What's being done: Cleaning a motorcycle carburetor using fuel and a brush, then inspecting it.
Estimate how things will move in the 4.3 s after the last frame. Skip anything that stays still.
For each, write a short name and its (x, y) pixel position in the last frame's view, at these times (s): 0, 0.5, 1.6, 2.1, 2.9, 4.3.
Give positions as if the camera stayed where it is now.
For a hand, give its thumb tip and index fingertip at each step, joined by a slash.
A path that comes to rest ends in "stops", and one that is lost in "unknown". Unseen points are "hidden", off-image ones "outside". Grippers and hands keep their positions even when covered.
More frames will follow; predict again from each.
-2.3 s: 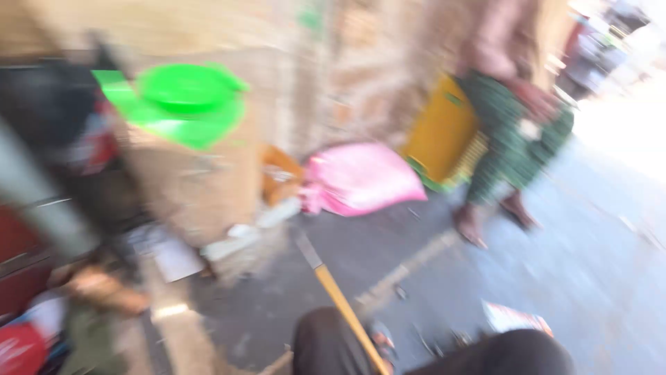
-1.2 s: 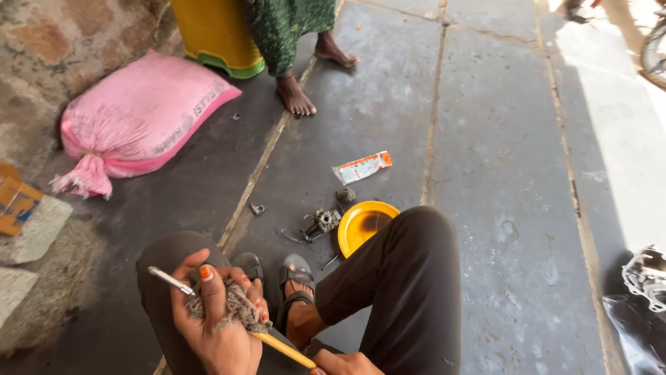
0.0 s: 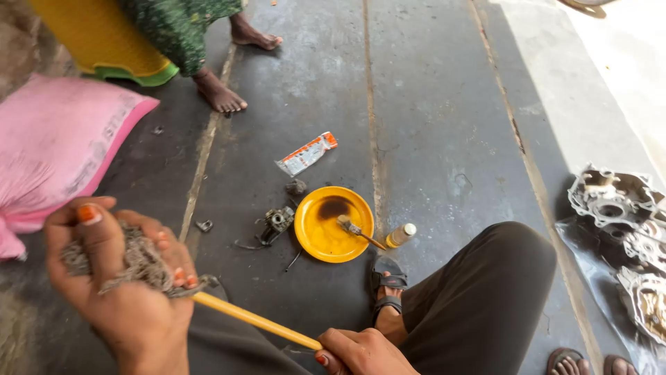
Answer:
long yellow screwdriver with green handle: (260, 322) (383, 253) (445, 217) (441, 230) (348, 232) (358, 244)
grey cotton waste rag: (130, 260) (277, 184) (291, 303) stops
metal motorcycle carburetor: (277, 223) (277, 223) (263, 218) (244, 206) (245, 140) (281, 158)
left hand: (92, 205)/(113, 207) (226, 147)/(230, 139) (279, 198)/(259, 231) (260, 196)/(235, 206) (217, 130)/(243, 123) (262, 159)/(282, 145)
right hand: (316, 351)/(328, 350) (400, 306)/(393, 316) (448, 265)/(451, 264) (446, 278)/(448, 268) (392, 261)/(390, 251) (393, 282)/(404, 277)

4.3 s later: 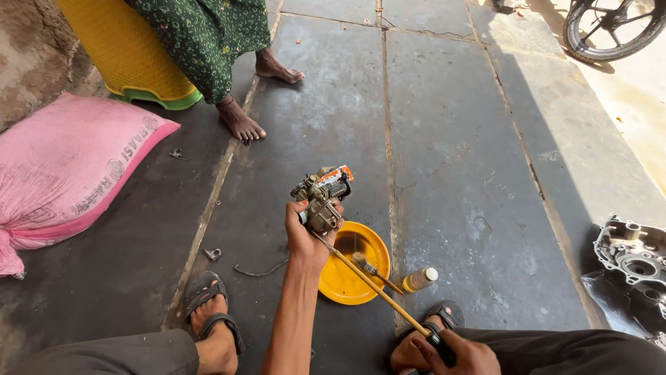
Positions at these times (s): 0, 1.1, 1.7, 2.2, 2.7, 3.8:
long yellow screwdriver with green handle: (383, 295) (403, 280) (407, 290) (410, 287) hidden (510, 247)
metal motorcycle carburetor: (319, 202) (311, 201) (318, 203) (324, 211) (285, 206) (351, 244)
left hand: (301, 202)/(322, 188) (291, 200)/(310, 185) (298, 201)/(319, 185) (304, 209)/(323, 196) (351, 202)/(379, 192) (323, 238)/(369, 217)
right hand: (419, 343)/(431, 338) (439, 325)/(453, 324) (459, 322)/(452, 349) (447, 331)/(455, 333) outside (471, 311)/(462, 313)

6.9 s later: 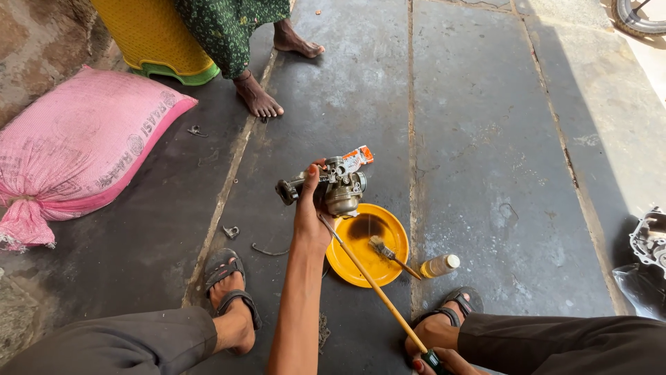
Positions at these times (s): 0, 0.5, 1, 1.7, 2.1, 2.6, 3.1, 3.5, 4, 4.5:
long yellow screwdriver with green handle: hidden (386, 293) (384, 290) (382, 290) (382, 298) (380, 291) (377, 300) (377, 304) (383, 297) (386, 294)
left hand: (312, 170)/(324, 161) (300, 167)/(318, 162) (307, 168)/(322, 162) (311, 174)/(313, 164) (311, 178)/(314, 167) (305, 178)/(313, 173) (307, 182)/(319, 173) (309, 182)/(315, 177) stops

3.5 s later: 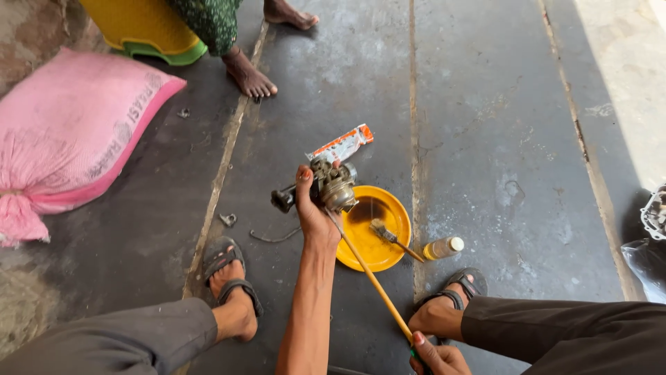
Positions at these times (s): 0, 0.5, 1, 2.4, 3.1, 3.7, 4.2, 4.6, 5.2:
long yellow screwdriver with green handle: (381, 291) (387, 286) (389, 282) (414, 291) (417, 289) (414, 295) (418, 288) (417, 284) (414, 293)
metal motorcycle carburetor: (328, 186) (322, 183) (326, 182) (354, 192) (355, 192) (355, 192) (356, 191) (356, 193) (360, 195)
left hand: (307, 170)/(314, 164) (306, 168)/(305, 167) (312, 165)/(309, 166) (347, 180)/(337, 176) (346, 176)/(339, 174) (347, 177)/(340, 175) (350, 178)/(337, 174) (355, 180)/(338, 174) (359, 182)/(343, 176)
right hand: (417, 331)/(424, 366) (425, 324)/(429, 324) (423, 315)/(420, 313) (420, 309)/(421, 308) (423, 305)/(422, 302) (425, 304)/(415, 304) (419, 297)/(422, 296) (414, 288)/(415, 286) (405, 297)/(410, 293)

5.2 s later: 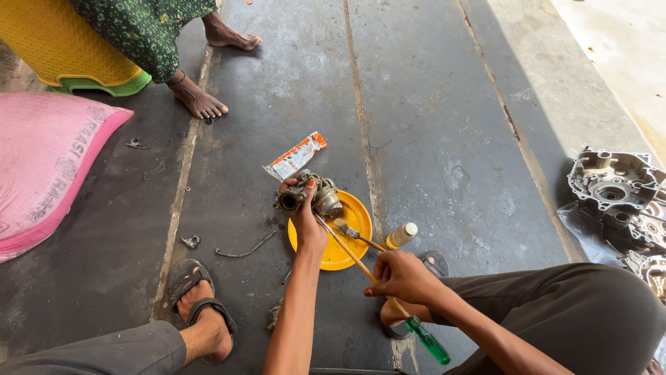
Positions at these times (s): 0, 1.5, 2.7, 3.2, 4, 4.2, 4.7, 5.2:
long yellow screwdriver with green handle: (377, 283) (397, 251) (400, 255) (400, 257) (399, 239) (398, 240) (413, 243) (426, 244)
metal motorcycle carburetor: (313, 197) (317, 199) (318, 199) (317, 198) (316, 198) (315, 201) (319, 201) (326, 202)
left hand: (310, 184)/(295, 181) (306, 186)/(299, 184) (311, 187)/(303, 185) (306, 186)/(302, 185) (305, 187)/(292, 185) (305, 190)/(292, 188) (312, 190)/(299, 190) (323, 191)/(308, 187)
right hand: (368, 288)/(374, 284) (383, 238)/(383, 239) (385, 239)/(376, 254) (384, 237)/(374, 253) (384, 230)/(381, 234) (380, 228)/(382, 230) (383, 221)/(384, 225) (385, 220)/(393, 216)

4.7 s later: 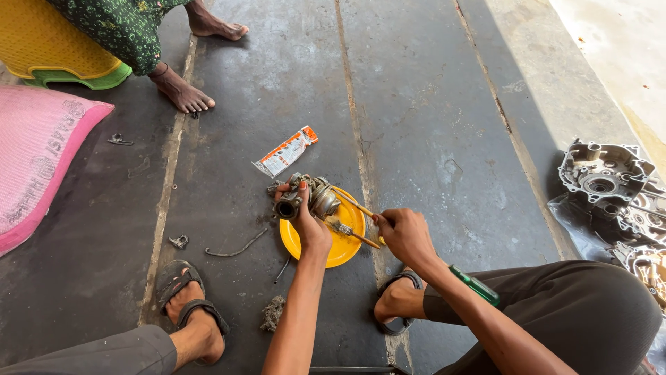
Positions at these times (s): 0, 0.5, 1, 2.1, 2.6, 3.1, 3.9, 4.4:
long yellow screwdriver with green handle: (406, 237) (419, 238) (410, 233) (368, 243) (369, 247) (369, 238) (362, 255) (359, 251)
left hand: (302, 187)/(290, 187) (314, 188)/(298, 184) (315, 185)/(294, 179) (340, 190)/(311, 164) (317, 185)/(291, 168) (307, 183)/(301, 174) (317, 185)/(311, 176) (309, 186)/(307, 186)
right hand: (375, 217)/(376, 221) (377, 215)/(386, 212) (369, 206)/(373, 208) (345, 216)/(357, 219) (355, 205)/(353, 207) (342, 204)/(342, 204) (343, 217)/(344, 221) (340, 219)/(340, 221)

